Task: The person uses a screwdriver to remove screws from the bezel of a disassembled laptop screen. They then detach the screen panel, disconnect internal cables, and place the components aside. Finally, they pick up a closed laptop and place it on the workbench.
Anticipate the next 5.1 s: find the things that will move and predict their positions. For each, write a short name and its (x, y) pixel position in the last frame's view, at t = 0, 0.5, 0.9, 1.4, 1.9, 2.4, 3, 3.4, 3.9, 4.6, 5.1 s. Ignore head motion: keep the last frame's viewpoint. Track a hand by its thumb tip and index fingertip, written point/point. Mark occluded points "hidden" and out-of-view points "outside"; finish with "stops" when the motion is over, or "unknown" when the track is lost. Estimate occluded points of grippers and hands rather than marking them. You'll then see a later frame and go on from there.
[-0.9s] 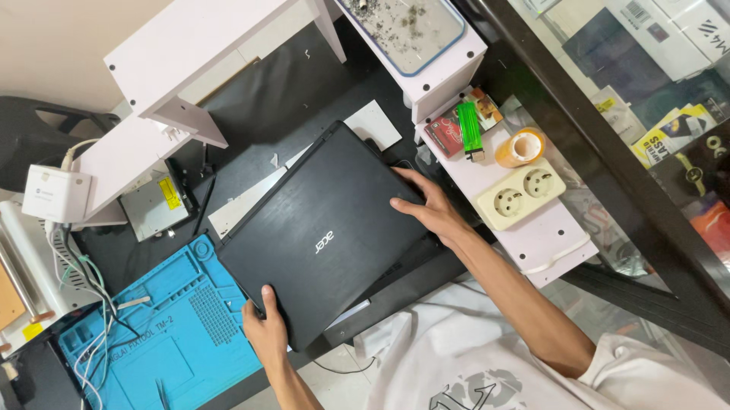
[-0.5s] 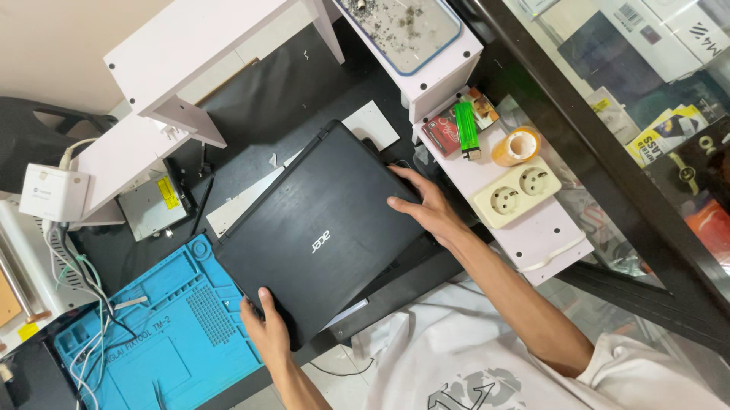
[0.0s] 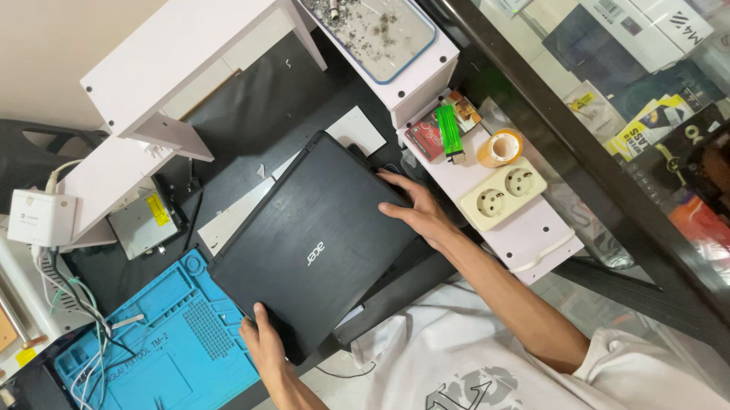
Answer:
black Acer laptop with silver lid logo: (314, 246) (308, 247) (299, 256) (323, 140) (604, 2) outside outside outside outside hidden hidden
black laptop with vents and stickers on its underside: hidden hidden hidden (356, 242) (356, 242) (356, 242) (356, 242) (356, 242) (356, 242) (318, 229) (330, 229)
left hand: (256, 307)/(257, 313) (256, 307)/(248, 317) (236, 320)/(238, 325) (129, 173)/(126, 156) outside outside outside outside unknown
right hand: (380, 210)/(378, 176) (376, 215)/(372, 179) (371, 225)/(364, 186) (530, 196)/(517, 146) outside outside outside outside (637, 188)/(719, 91) (377, 219)/(389, 177) (399, 217)/(404, 177)

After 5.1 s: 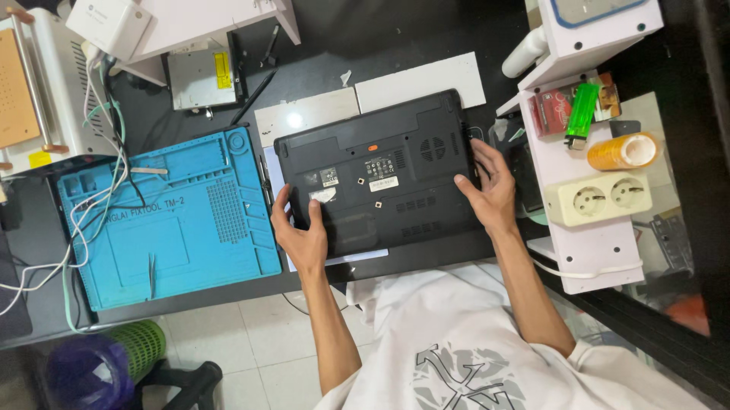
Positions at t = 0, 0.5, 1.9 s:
black laptop with vents and stickers on its underside: (376, 174) (372, 167) (368, 154)
left hand: (313, 202)/(285, 185) (310, 188)/(284, 175) (305, 183)/(287, 171)
right hand: (457, 178)/(475, 140) (456, 172)/(467, 133) (463, 158)/(466, 131)

